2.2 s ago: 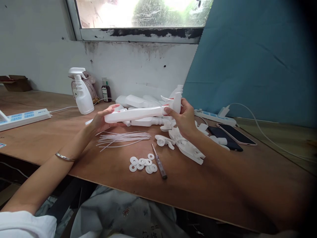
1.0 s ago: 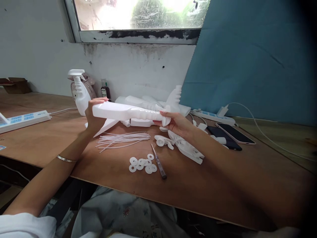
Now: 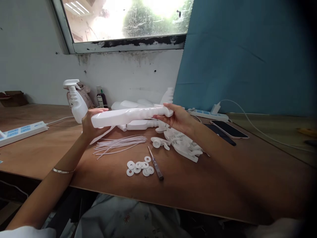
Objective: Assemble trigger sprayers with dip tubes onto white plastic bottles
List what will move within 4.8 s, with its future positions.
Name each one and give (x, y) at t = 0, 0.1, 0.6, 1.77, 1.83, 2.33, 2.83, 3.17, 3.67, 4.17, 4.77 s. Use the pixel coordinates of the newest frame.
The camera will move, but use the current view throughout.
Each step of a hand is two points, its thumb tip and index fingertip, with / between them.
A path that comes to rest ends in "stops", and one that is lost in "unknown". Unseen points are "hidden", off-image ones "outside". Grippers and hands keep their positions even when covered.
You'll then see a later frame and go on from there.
white spray bottle with trigger fitted: (130, 116) (132, 114) (154, 123) (94, 78) (82, 80) (87, 106) stops
white trigger sprayer head: (160, 143) (160, 143) (160, 143) (160, 143) (160, 143) (160, 143) (160, 143) (160, 143) (160, 143) (157, 143) (141, 145)
left hand: (113, 126)/(102, 113) (116, 126)/(105, 115) (137, 154)/(138, 131) (101, 107)/(89, 98) (93, 105)/(81, 98) (89, 117)/(85, 117) (92, 121)/(89, 121) (93, 118)/(91, 118) unknown
right hand: (164, 104)/(161, 106) (169, 97)/(163, 101) (166, 95)/(163, 100) (142, 133)/(140, 105) (141, 135)/(137, 111) (141, 147)/(129, 135) (140, 149)/(129, 140) (140, 150)/(132, 142) (158, 133)/(155, 132) (164, 144)/(156, 144) (145, 147)/(138, 145)

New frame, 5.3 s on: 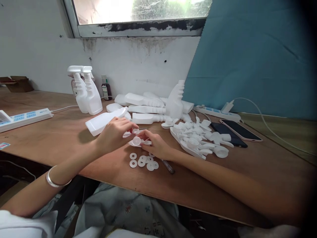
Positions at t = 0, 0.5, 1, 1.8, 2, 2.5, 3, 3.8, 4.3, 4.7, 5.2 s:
white ring washer: (132, 132) (136, 137) (136, 138) (136, 138) (136, 137) (136, 137) (136, 138) (136, 139) hidden hidden hidden
left hand: (137, 134)/(137, 131) (136, 138)/(139, 135) (135, 136)/(135, 138) (137, 142)/(134, 141) (137, 142)/(134, 140) (136, 141)/(135, 139) (138, 144)/(137, 139) (136, 145)/(136, 139) (133, 138)/(133, 141) (137, 136)/(135, 138) (138, 137)/(135, 139)

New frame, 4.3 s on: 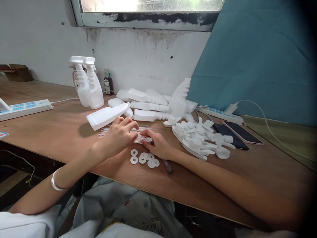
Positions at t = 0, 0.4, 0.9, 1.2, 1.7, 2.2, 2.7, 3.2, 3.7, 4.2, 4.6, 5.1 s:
left hand: (135, 134)/(135, 137) (139, 132)/(137, 135) (140, 134)/(137, 136) (139, 134)/(136, 137) (137, 132)/(132, 136) (138, 133)/(136, 134) (138, 133)/(137, 133) (136, 143)/(134, 137) (133, 139)/(135, 140) (134, 140)/(137, 141) stops

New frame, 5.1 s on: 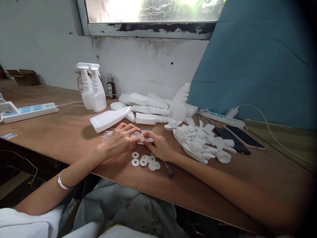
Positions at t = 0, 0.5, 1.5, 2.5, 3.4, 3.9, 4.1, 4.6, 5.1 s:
thin white dip tube: hidden hidden hidden hidden (140, 110) (125, 93) (126, 90) (129, 93) (132, 94)
left hand: (137, 141)/(140, 142) (136, 143)/(140, 139) (137, 143)/(137, 138) (124, 138)/(121, 139) (126, 132)/(129, 132) (144, 127)/(143, 128) (142, 125)/(141, 126) (141, 127)/(141, 128) (142, 128)/(141, 128)

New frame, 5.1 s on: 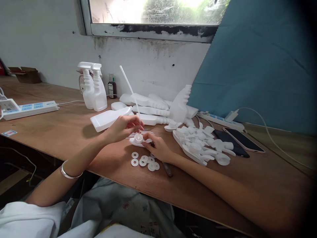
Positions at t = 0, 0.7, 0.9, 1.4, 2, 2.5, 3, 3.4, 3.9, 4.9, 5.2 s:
white plastic bottle body: (108, 118) (108, 118) (108, 118) (108, 118) (108, 118) (108, 118) (108, 118) (108, 118) (112, 117) (84, 90) (82, 88)
white trigger sprayer head: (139, 140) (139, 140) (138, 140) (139, 140) (139, 141) (139, 140) (139, 141) (139, 141) (139, 139) (146, 134) (146, 134)
thin white dip tube: (133, 95) (132, 95) (130, 95) (124, 99) (115, 107) (119, 101) (122, 100) (127, 98) (128, 100) (134, 98) (134, 100)
left hand: (142, 128)/(142, 128) (145, 129)/(141, 131) (144, 129)/(141, 129) (142, 131)/(140, 130) (143, 132)/(139, 132) (140, 132)/(138, 131) (143, 135)/(141, 132) (141, 137)/(140, 132) (107, 127)/(105, 114) (85, 108)/(56, 80) (83, 106)/(51, 78)
right hand: (143, 142)/(141, 140) (144, 142)/(141, 140) (143, 142)/(141, 140) (143, 143)/(141, 141) (144, 142)/(142, 140) (143, 142)/(141, 140) (143, 142)/(141, 140) (143, 142)/(141, 140) (143, 142)/(142, 140) (149, 135)/(148, 134) (149, 136)/(148, 134)

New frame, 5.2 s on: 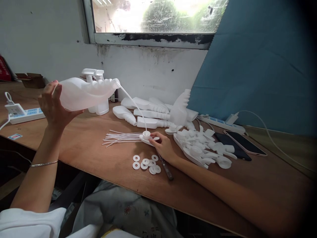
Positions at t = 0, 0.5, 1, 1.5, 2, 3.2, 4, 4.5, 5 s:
white plastic bottle body: (87, 94) (81, 92) (72, 94) (67, 98) (71, 99) hidden (122, 115) stops
white trigger sprayer head: (147, 138) (147, 137) (147, 139) (147, 138) (151, 134) (154, 137) (160, 133) (160, 135) (159, 138)
thin white dip tube: (135, 104) (136, 106) (131, 108) (128, 111) (129, 114) hidden hidden hidden hidden
left hand: (86, 110)/(59, 85) (81, 108)/(52, 85) (74, 110)/(47, 91) (69, 111)/(41, 94) (72, 112)/(48, 93) unknown
right hand: (150, 139)/(149, 137) (150, 139)/(149, 138) (151, 139)/(150, 138) (153, 140)/(150, 138) (156, 137)/(152, 133) (155, 138)/(151, 134) (154, 137)/(161, 129) (155, 137)/(156, 130) (152, 140)/(152, 130)

